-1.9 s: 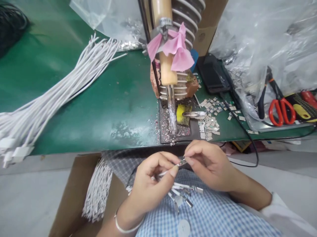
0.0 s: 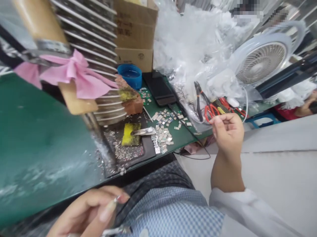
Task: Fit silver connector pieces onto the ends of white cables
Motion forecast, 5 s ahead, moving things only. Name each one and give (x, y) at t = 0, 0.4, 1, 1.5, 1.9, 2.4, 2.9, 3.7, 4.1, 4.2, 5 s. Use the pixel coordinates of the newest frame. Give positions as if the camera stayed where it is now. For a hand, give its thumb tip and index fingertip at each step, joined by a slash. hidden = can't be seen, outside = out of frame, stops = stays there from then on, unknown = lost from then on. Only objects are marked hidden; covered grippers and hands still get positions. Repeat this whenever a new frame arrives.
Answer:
red-handled scissors: (211, 109) (210, 114) (154, 196) (149, 199) (141, 211) (141, 210) (147, 198) (148, 198) (147, 198) (147, 201) (145, 205)
right hand: (215, 116)/(216, 119) (207, 115)/(213, 114) (151, 196)/(158, 201) (144, 202)/(156, 203) (132, 218)/(147, 218) (129, 223)/(149, 211) (147, 193)/(153, 202) (145, 197)/(154, 201) (144, 195)/(150, 204) (141, 200)/(150, 207) (136, 213)/(153, 207)

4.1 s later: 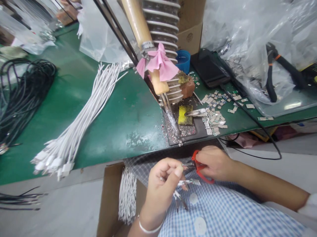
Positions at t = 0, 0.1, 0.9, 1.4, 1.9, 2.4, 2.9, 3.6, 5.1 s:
red-handled scissors: (198, 165) (198, 167) (198, 168) (198, 165) (198, 164) (197, 163) (206, 181) (196, 167) (285, 92)
left hand: (181, 165)/(183, 172) (181, 166)/(182, 171) (178, 164)/(181, 169) (179, 164)/(181, 170) (182, 166)/(183, 172) (180, 164)/(181, 170) (179, 171)/(180, 175) stops
right hand: (196, 162)/(201, 170) (193, 164)/(201, 172) (192, 171)/(205, 172) (192, 167)/(204, 170) (196, 160)/(203, 168) (196, 157)/(202, 167) (192, 187)/(207, 184) (193, 163)/(200, 171) (260, 107)/(264, 104)

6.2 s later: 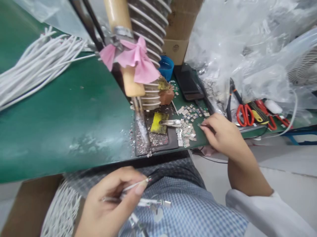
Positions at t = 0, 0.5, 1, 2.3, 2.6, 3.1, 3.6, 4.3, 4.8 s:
bunch of white cables: (136, 205) (140, 207) (143, 211) (136, 186) (135, 185) (133, 184) (135, 185) stops
silver connector piece: (200, 125) (182, 165) (158, 178) (153, 157) (153, 155) stops
left hand: (143, 182)/(143, 186) (152, 182)/(151, 188) (152, 185)/(150, 194) (147, 164)/(140, 169) (147, 162)/(140, 168) (145, 158)/(139, 165) (145, 162)/(139, 169) stops
right hand: (204, 126)/(203, 128) (189, 163)/(188, 167) (165, 178)/(159, 182) (167, 170)/(167, 177) (167, 170)/(168, 177) (164, 167)/(165, 174) stops

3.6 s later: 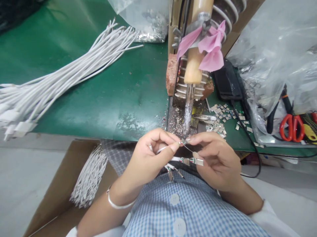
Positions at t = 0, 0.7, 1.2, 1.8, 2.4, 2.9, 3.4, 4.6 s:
bunch of white cables: (169, 161) (170, 161) (170, 162) (170, 164) (170, 164) (172, 167) (173, 176) (178, 181)
silver connector piece: (186, 141) (188, 139) (188, 140) (187, 141) (188, 141) (187, 143) (192, 162) hidden
thin solder wire: (189, 149) (190, 147) (190, 147) (191, 146) (191, 147) (191, 149) hidden (205, 175)
left hand: (179, 145)/(175, 149) (180, 143)/(176, 148) (181, 144)/(176, 150) (182, 147)/(177, 151) (182, 146)/(178, 151) (183, 149)/(180, 154) (186, 158)/(175, 169) (183, 169)/(186, 176)
right hand: (195, 156)/(199, 161) (195, 153)/(199, 159) (194, 154)/(198, 159) (194, 152)/(196, 157) (193, 152)/(194, 157) (195, 153)/(196, 159) (206, 174)/(208, 179) (194, 167)/(198, 177)

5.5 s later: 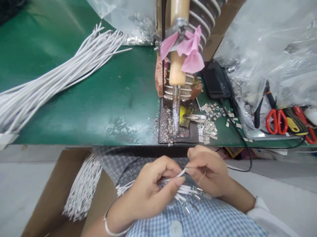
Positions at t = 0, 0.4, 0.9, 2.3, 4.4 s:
bunch of white cables: (174, 187) (175, 188) (170, 185) (128, 162) (129, 161)
yellow sponge with metal clip: (188, 117) (188, 117) (188, 117) (189, 129) (190, 125)
thin solder wire: (202, 178) (204, 172) (205, 158) hidden hidden
left hand: (180, 177)/(179, 180) (181, 176)/(183, 179) (172, 171)/(174, 175) (135, 146)/(132, 150) (137, 147)/(134, 151)
right hand: (189, 170)/(188, 176) (188, 169)/(192, 175) (218, 160)/(211, 162) (208, 138)/(206, 132) (202, 137)/(200, 130)

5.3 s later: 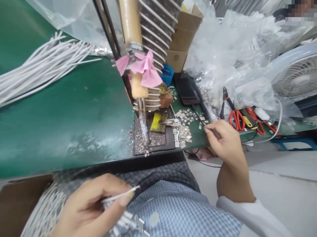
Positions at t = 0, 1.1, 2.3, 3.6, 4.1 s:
bunch of white cables: (123, 217) (141, 203) (139, 194) (135, 186) (135, 184)
silver connector piece: hidden (155, 178) (151, 167) (151, 154) (151, 152)
thin solder wire: hidden (159, 185) (157, 176) (156, 160) (155, 159)
left hand: (126, 190)/(129, 198) (151, 181)/(149, 184) (144, 172)/(144, 173) (143, 161)/(139, 168) (144, 162)/(138, 168)
right hand: (208, 129)/(204, 132) (167, 185)/(157, 185) (166, 179)/(163, 185) (161, 165)/(161, 169) (161, 164)/(159, 168)

